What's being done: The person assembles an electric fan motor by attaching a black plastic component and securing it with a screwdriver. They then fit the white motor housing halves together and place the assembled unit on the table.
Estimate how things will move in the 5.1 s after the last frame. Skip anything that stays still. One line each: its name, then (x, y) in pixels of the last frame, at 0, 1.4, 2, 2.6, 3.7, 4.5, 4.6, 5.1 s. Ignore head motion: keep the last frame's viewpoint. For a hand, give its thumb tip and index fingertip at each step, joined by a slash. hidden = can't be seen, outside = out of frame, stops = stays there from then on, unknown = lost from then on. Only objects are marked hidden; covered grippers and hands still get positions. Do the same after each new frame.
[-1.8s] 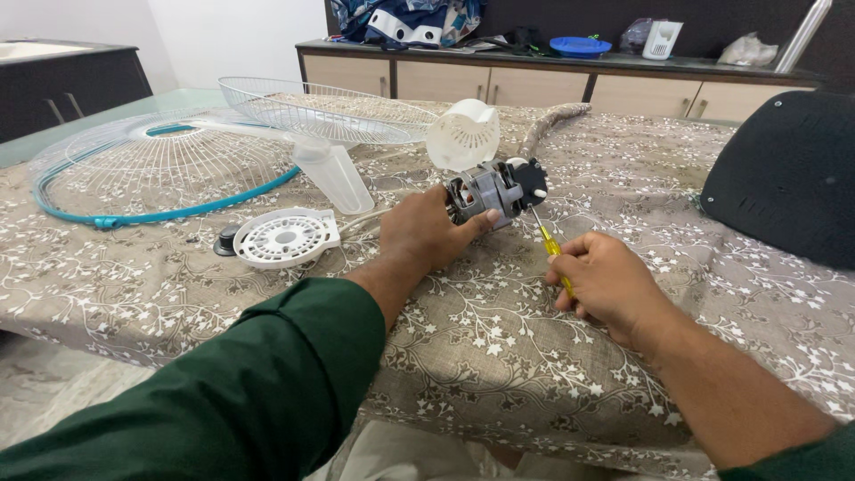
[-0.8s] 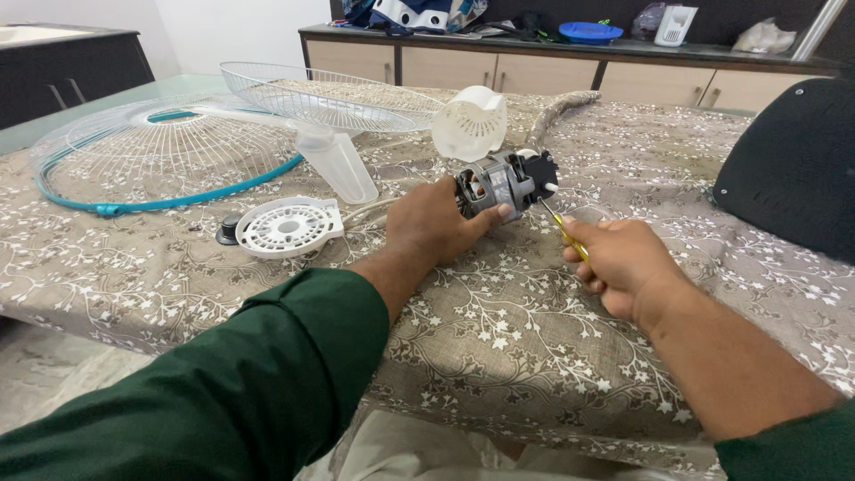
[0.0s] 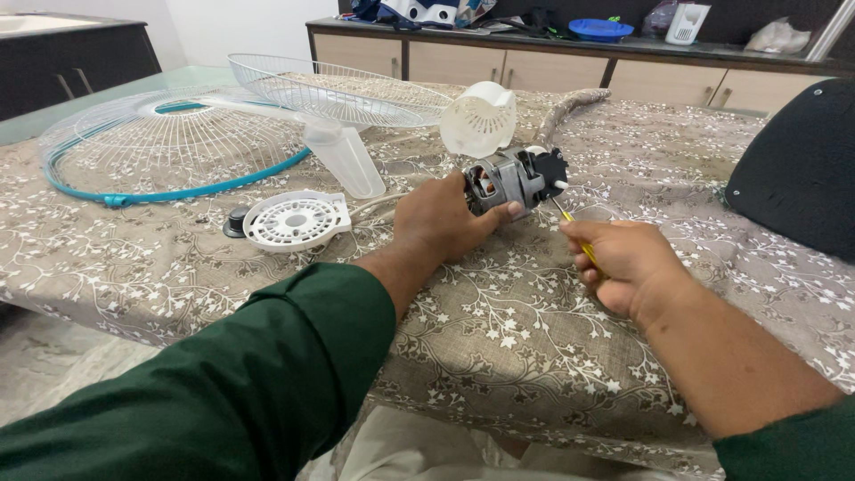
right hand: (565, 222)/(570, 238) (572, 229)/(566, 242) (579, 219)/(563, 238) stops

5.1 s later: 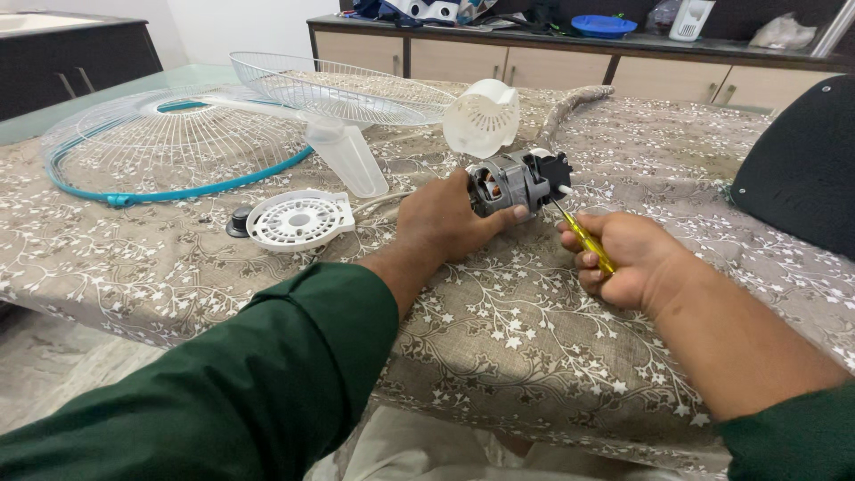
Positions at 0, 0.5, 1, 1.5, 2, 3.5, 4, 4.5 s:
yellow screwdriver: (583, 237) (572, 225) (570, 218) (586, 233) (589, 240) (579, 225) (577, 214) (583, 236)
right hand: (580, 214)/(564, 228) (572, 225)/(565, 226) (572, 224)/(566, 228) (578, 213)/(563, 227) (575, 216)/(577, 227) (574, 206)/(561, 218) (574, 222)/(577, 215) (577, 220)/(570, 229)

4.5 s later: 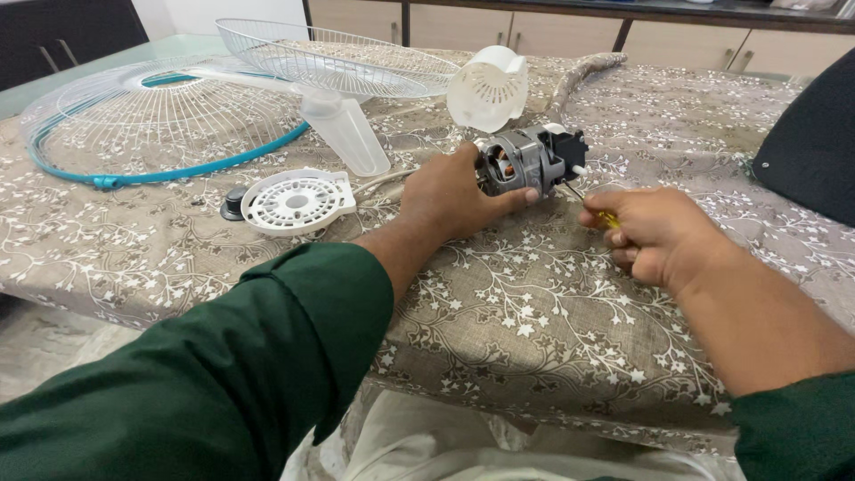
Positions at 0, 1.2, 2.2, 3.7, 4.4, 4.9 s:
grey fan motor with bracket and cord: (525, 159) (530, 170) (529, 169) (598, 135) (685, 121) (663, 121)
yellow screwdriver: (600, 214) (613, 180) (674, 184) hidden hidden hidden
left hand: (536, 201)/(468, 171) (539, 214)/(473, 172) (535, 216)/(471, 167) (462, 153)/(434, 145) (485, 154)/(466, 163) (469, 116)/(470, 93)
right hand: (594, 197)/(586, 207) (614, 184)/(611, 189) (663, 200)/(680, 200) (579, 144)/(592, 115) (745, 116)/(635, 127) (721, 99)/(631, 104)

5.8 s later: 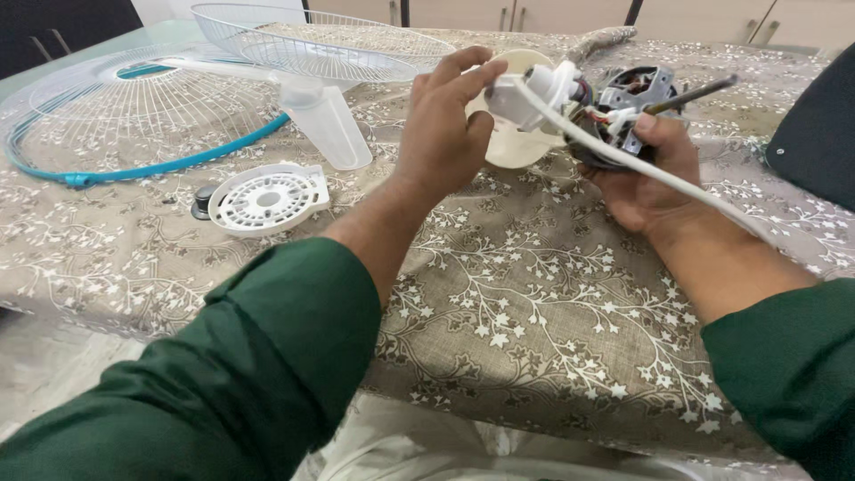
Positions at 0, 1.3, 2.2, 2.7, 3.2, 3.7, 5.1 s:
grey fan motor with bracket and cord: (628, 114) (619, 114) (622, 123) (675, 82) (649, 95) (589, 113) (582, 174)
white plastic motor housing: (516, 110) (479, 88) (470, 87) (456, 104) (450, 116) stops
left hand: (472, 119)/(495, 61) (434, 109)/(435, 87) (396, 80)/(449, 75) (451, 93)/(387, 77) (577, 98)/(584, 150) (494, 96)/(533, 83) (522, 14)/(525, 33)
right hand: (639, 121)/(600, 109) (651, 109)/(602, 119) (671, 88)/(560, 118) (670, 88)/(681, 65) (603, 122)/(705, 68) (688, 95)/(691, 55) (649, 130)/(561, 152)

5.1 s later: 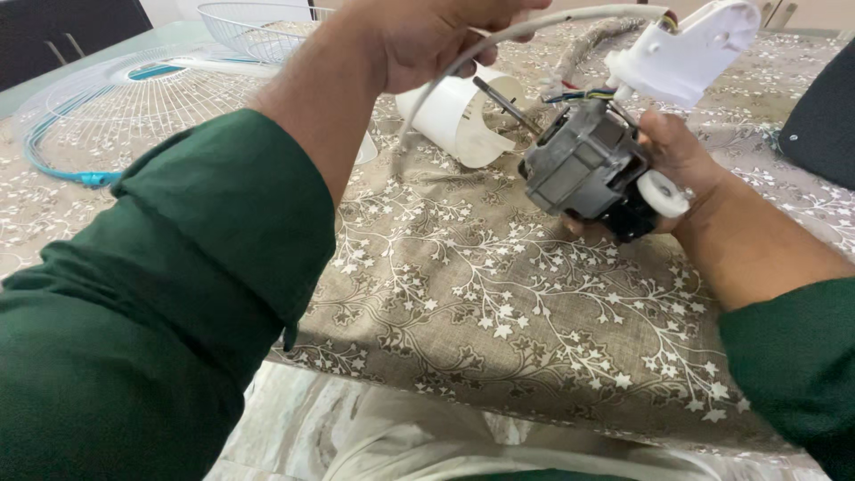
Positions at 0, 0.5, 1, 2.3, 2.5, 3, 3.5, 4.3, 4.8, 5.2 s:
grey fan motor with bracket and cord: (588, 160) (607, 129) (606, 119) (551, 132) (542, 128) (560, 129) (568, 123) (565, 100) (553, 108) (545, 112)
white plastic motor housing: (461, 115) (461, 115) (461, 115) (461, 115) (461, 115) (461, 115) (463, 96) (463, 79) (471, 70) (467, 76)
left hand: (524, 1)/(529, 20) (562, 138)/(546, 113) (573, 119)/(547, 154) (579, 125)/(557, 150) (574, 117)/(547, 130) (586, 89)/(546, 121) (498, 69)/(402, 55) (492, 87)/(387, 88) (495, 93)/(393, 89) (449, 66)/(394, 92)
right hand: (655, 114)/(567, 139) (587, 116)/(615, 87) (568, 158)/(626, 97) (611, 122)/(590, 137) (668, 99)/(631, 112) (611, 136)/(571, 155) (606, 155)/(580, 160) (595, 153)/(577, 134) (576, 160)/(572, 122) (569, 171)/(582, 112)

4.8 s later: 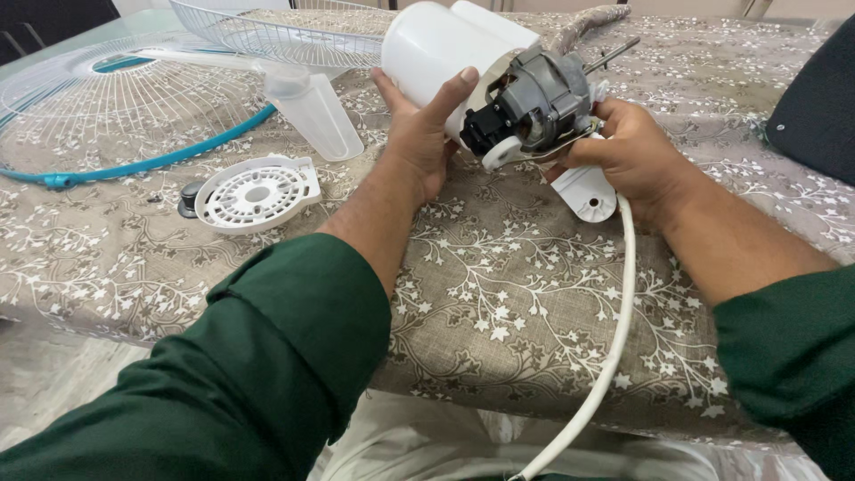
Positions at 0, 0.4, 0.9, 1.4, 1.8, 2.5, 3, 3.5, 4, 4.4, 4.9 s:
grey fan motor with bracket and cord: (537, 102) (529, 106) (517, 117) (523, 115) (541, 96) (539, 97) (509, 114) (517, 114) (516, 117) (518, 114) (514, 124)
white plastic motor housing: (452, 61) (448, 68) (438, 68) (434, 68) (429, 76) (452, 67) (443, 76) (442, 67) (468, 52) (451, 52) (460, 54)
left hand: (477, 86)/(371, 81) (429, 58)/(372, 85) (428, 67)/(382, 65) (420, 74)/(371, 79) (417, 76)/(371, 78) (445, 77)/(390, 77) (453, 67)/(368, 96) (467, 73)/(373, 87) (487, 72)/(369, 24) (480, 72)/(364, 32) (482, 81)/(374, 38)
right hand: (561, 155)/(557, 116) (555, 166)/(567, 105) (555, 167)/(571, 109) (555, 164)/(574, 121) (562, 151)/(579, 108) (545, 157)/(584, 98) (512, 182)/(552, 109) (494, 166)/(549, 98) (493, 163)/(551, 99) (495, 162)/(565, 102) (509, 192)/(525, 184)

